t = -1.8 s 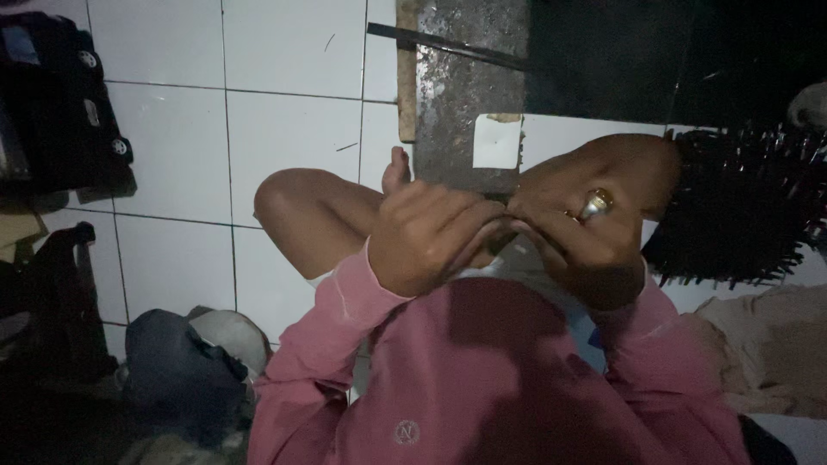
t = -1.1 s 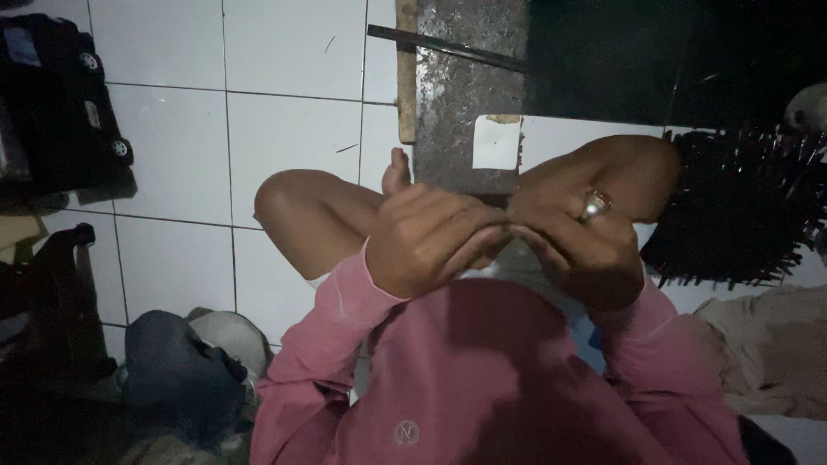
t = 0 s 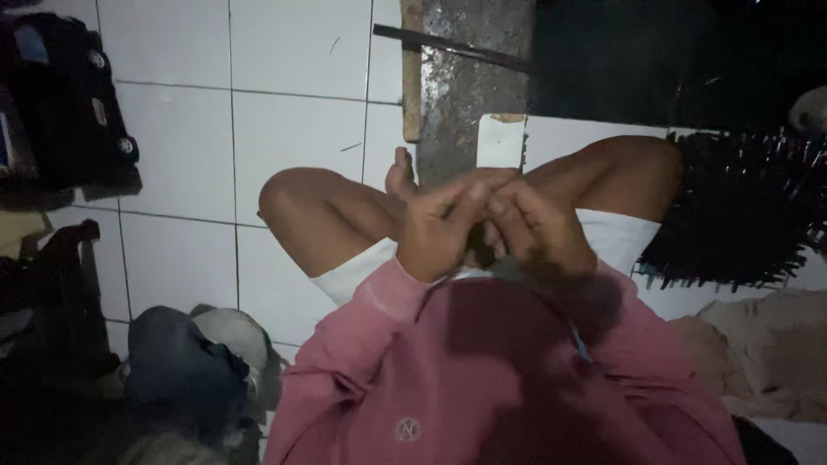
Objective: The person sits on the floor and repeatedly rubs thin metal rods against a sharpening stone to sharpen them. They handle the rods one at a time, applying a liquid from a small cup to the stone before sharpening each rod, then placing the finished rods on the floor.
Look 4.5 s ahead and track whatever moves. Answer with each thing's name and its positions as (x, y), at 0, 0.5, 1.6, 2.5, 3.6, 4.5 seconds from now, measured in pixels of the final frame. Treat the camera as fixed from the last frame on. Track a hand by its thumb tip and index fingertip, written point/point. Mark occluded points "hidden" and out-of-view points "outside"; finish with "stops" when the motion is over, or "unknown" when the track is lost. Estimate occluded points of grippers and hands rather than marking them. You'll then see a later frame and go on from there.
thin dark glossy strip: (488, 200) (413, 206) hidden hidden hidden hidden
thin dark glossy strip: (456, 48) (456, 48) (414, 47) (423, 56) (481, 108) (452, 152)
left hand: (481, 187)/(507, 176) (363, 155)/(394, 160) (409, 22)/outside (469, 39)/(473, 14) (501, 17)/outside (472, 45)/outside
right hand: (497, 207)/(484, 222) (452, 254)/(454, 261) outside outside (555, 17)/outside (575, 76)/(588, 5)

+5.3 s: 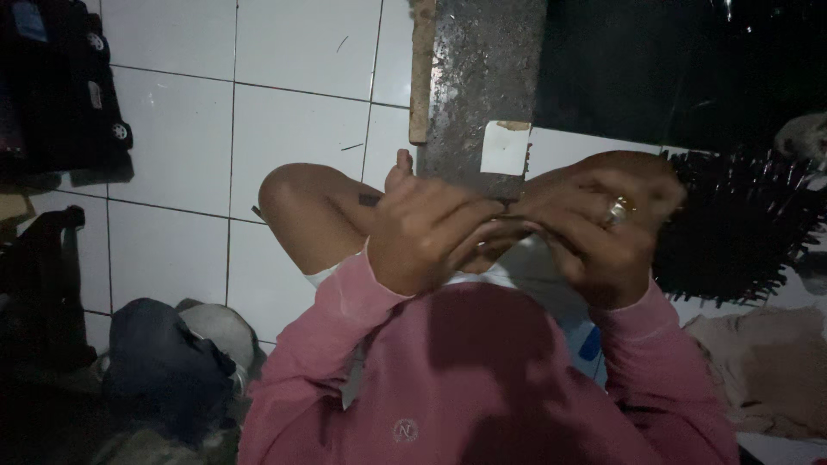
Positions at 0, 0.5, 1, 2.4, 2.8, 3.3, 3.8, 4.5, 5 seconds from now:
thin dark glossy strip: (478, 216) (507, 213) (517, 218) (465, 214) (440, 189) (450, 188) (405, 191) (533, 232) hidden
left hand: (501, 227)/(497, 207) (515, 242)/(501, 207) (516, 238)/(509, 212) (465, 227)/(453, 209) (439, 210)/(435, 205) (448, 213)/(445, 170) (359, 146)/(381, 158) (452, 177)/(468, 153) (240, 166)/(223, 156)
right hand: (529, 211)/(532, 207) (535, 213)/(540, 201) (530, 223)/(540, 216) (473, 209)/(472, 202) (462, 199)/(455, 184) (468, 208)/(445, 199) (420, 205)/(418, 214) (640, 282)/(627, 267) outside

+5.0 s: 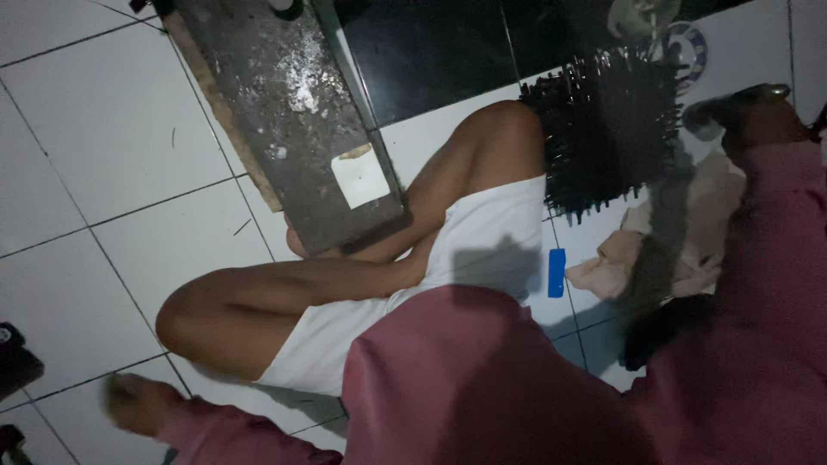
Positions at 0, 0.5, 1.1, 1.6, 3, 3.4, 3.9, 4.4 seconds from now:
thin dark glossy strip: hidden hidden (190, 348) (78, 330) (304, 280) (313, 281) (301, 282) (310, 283)
left hand: (175, 337)/(153, 335) (235, 321)/(225, 322) (198, 340)/(195, 341) (111, 360)/(97, 348) (349, 267)/(327, 253) (348, 266)/(324, 251) (327, 286)/(314, 268) (336, 286)/(323, 273)
right hand: (733, 128)/(709, 106) (635, 133)/(640, 109) (543, 134)/(541, 114) (517, 169)/(510, 147) (376, 246)/(367, 229) (391, 238)/(395, 227) (369, 264)/(360, 245) (367, 269)/(366, 260)

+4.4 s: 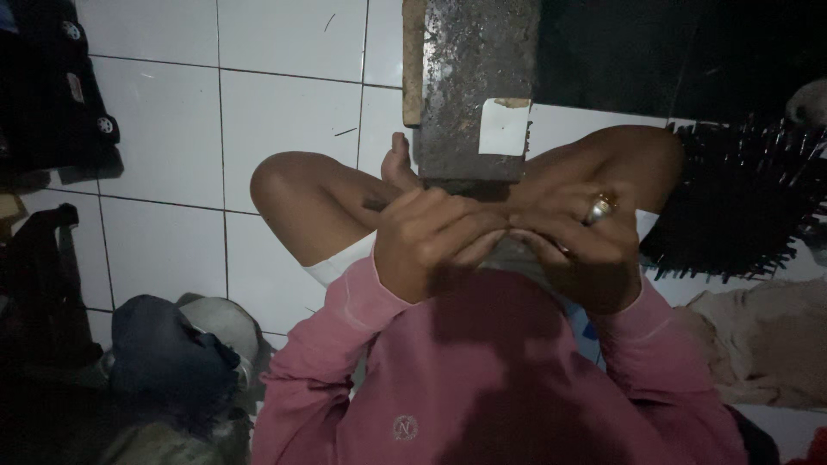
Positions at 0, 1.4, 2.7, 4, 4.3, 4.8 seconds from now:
thin dark glossy strip: (472, 220) (502, 215) (512, 214) (626, 221) (626, 236) (652, 251)
left hand: (497, 232)/(502, 215) (493, 222)/(491, 200) (488, 218)/(489, 211) (530, 263)/(536, 274) (534, 267)/(530, 272) (530, 241)/(531, 238)
right hand: (513, 232)/(521, 223) (523, 221)/(530, 208) (533, 205)/(544, 193) (737, 167)/(705, 175) (756, 192)/(714, 197) (800, 255)/(774, 251)

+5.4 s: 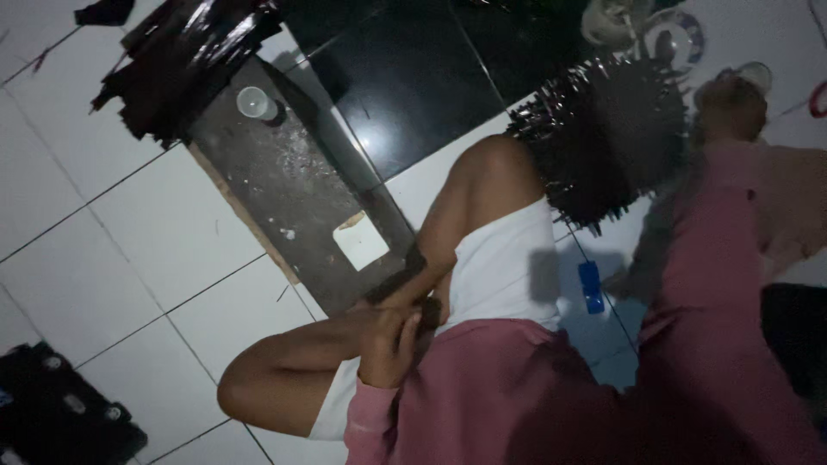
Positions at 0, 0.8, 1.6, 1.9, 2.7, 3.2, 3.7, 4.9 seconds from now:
thin dark glossy strip: hidden hidden (40, 78) (178, 216) (225, 239) (225, 239) (251, 216) (262, 206)
left hand: (414, 317)/(415, 311) (284, 311)/(279, 306) (193, 291)/(192, 291) (150, 323)/(173, 329) (266, 293)/(281, 299) (264, 289)/(277, 289) (239, 282)/(248, 276) (279, 307)/(278, 300)
right hand: (722, 82)/(726, 81) (233, 18)/outside (81, 4)/(1, 13) (183, 133)/(158, 131) (207, 297)/(211, 300) (329, 141)/(345, 156) (276, 135)/(279, 125) (192, 93)/(188, 73)

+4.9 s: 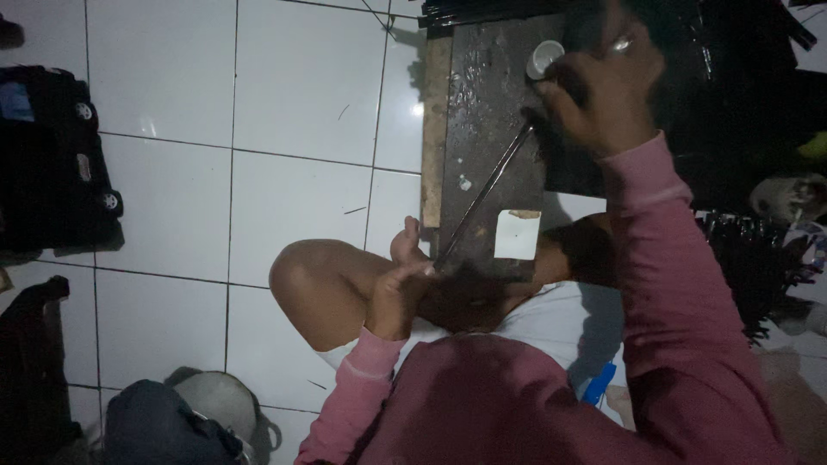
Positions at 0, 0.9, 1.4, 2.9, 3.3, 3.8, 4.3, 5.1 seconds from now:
thin dark glossy strip: (485, 194) (482, 201) (484, 192) (478, 204) (477, 205) (481, 199) (477, 204) (131, 309)
left hand: (423, 277)/(429, 272) (428, 274)/(431, 271) (425, 270)/(416, 230) (427, 269)/(431, 271) (422, 276)/(430, 280) (426, 271)/(428, 272) (426, 273)/(425, 273) (177, 336)/(174, 331)
right hand: (551, 85)/(561, 68) (538, 149)/(530, 136) (468, 249)/(458, 229) (445, 282)/(439, 265) (480, 234)/(479, 217) (535, 161)/(530, 145) (545, 151)/(545, 132) (592, 170)/(592, 151)

